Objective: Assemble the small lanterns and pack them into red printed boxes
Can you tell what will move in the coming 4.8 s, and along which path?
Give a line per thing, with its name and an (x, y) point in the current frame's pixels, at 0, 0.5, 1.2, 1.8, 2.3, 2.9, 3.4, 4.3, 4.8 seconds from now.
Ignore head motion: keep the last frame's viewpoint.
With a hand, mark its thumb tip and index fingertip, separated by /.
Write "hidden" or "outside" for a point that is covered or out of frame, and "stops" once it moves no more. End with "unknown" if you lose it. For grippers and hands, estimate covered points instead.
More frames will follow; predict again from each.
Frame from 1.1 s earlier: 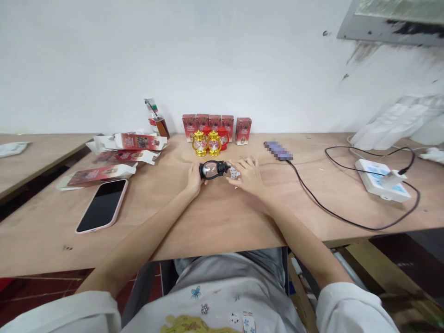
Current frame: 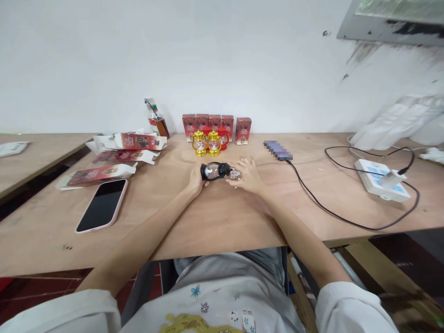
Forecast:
left hand: (203, 159)/(208, 167) (204, 160)/(209, 167) (204, 161)/(209, 167) (205, 163)/(209, 168) (207, 163)/(210, 168) (202, 159)/(207, 165) (200, 159)/(205, 164) (221, 178)/(214, 165) (221, 181)/(216, 171)
right hand: (227, 180)/(227, 164) (227, 180)/(227, 166) (227, 182)/(230, 170) (223, 180)/(231, 168) (224, 180)/(233, 168) (230, 169)/(232, 172) (235, 175)/(231, 167) (249, 156)/(250, 159) (224, 176)/(224, 176)

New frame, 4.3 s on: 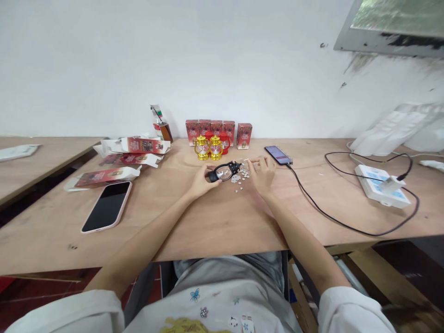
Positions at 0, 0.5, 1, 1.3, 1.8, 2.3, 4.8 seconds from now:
left hand: (222, 181)/(216, 169) (222, 184)/(218, 174) (222, 185)/(217, 174) (209, 188)/(210, 175) unknown
right hand: (249, 160)/(251, 163) (226, 180)/(225, 180) (221, 184)/(220, 185) (221, 185)/(219, 186) (219, 189)/(219, 190) (219, 188)/(219, 191) unknown

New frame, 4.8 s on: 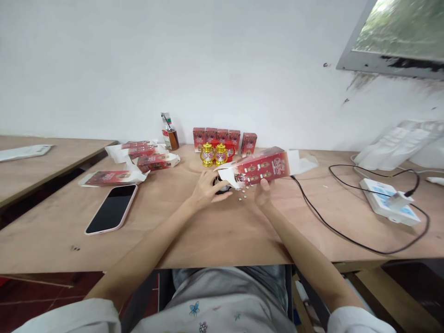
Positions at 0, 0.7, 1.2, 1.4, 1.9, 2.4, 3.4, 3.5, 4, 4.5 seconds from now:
red printed box: hidden (248, 167) (248, 168) (247, 168) (244, 169) (240, 171) (252, 165) (254, 154) (212, 116) (220, 125)
left hand: (229, 192)/(229, 182) (229, 181)/(227, 175) (226, 183)/(228, 174) (226, 182)/(228, 173) (227, 181)/(223, 176) (228, 188)/(228, 175) (239, 180)/(242, 179) (239, 166)/(242, 166) (215, 131)/(216, 129) (222, 145)/(223, 130)

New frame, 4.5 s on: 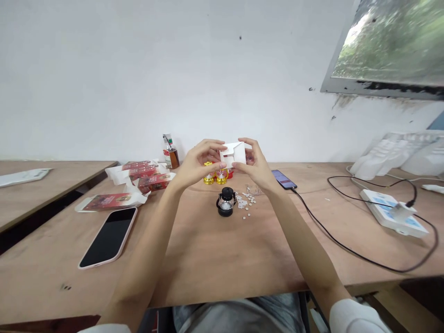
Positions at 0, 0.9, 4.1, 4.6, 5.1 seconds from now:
black mini lantern: (226, 202) (226, 202) hidden (246, 170) (237, 169)
red printed box: (233, 154) (232, 158) (232, 191) stops
left hand: (228, 166)/(229, 152) (232, 162)/(224, 156) (233, 197)/(223, 164) (234, 196)/(232, 169) (235, 194)/(226, 171)

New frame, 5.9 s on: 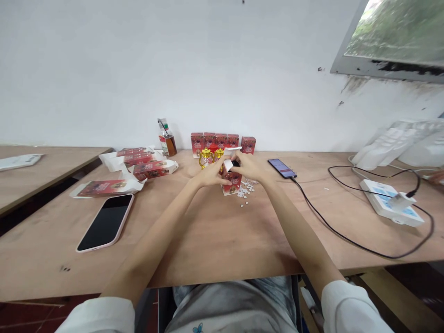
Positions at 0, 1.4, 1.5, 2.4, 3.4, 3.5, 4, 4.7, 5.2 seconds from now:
black mini lantern: (234, 166) (228, 174) (228, 174) hidden hidden hidden hidden hidden hidden
red printed box: (232, 179) (225, 184) (226, 184) (225, 182) (222, 183) stops
left hand: (231, 184)/(231, 161) (223, 187)/(229, 160) (223, 187)/(230, 162) (218, 175)/(221, 168) (221, 168)/(223, 165) (220, 168)/(221, 166) (216, 164)/(219, 165) (217, 167)/(220, 167) (221, 170)/(219, 169)
right hand: (233, 168)/(231, 163) (237, 160)/(230, 143) (239, 158)/(228, 143) (231, 164)/(226, 165) (225, 168)/(225, 169) (228, 168)/(223, 168) (227, 168)/(221, 167) (234, 170)/(221, 168) (228, 172)/(221, 171)

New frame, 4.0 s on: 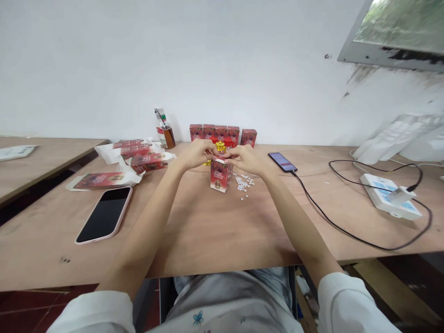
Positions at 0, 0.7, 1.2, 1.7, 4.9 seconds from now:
red printed box: (221, 175) (221, 176) (220, 177) (221, 176) (255, 143)
left hand: (215, 157)/(218, 158) (216, 160)/(219, 160) (221, 163)/(218, 161) (226, 162)/(220, 160) unknown
right hand: (227, 161)/(221, 160) (233, 163)/(220, 161) (228, 165)/(221, 164) (230, 163)/(222, 163) (216, 154)/(215, 149)

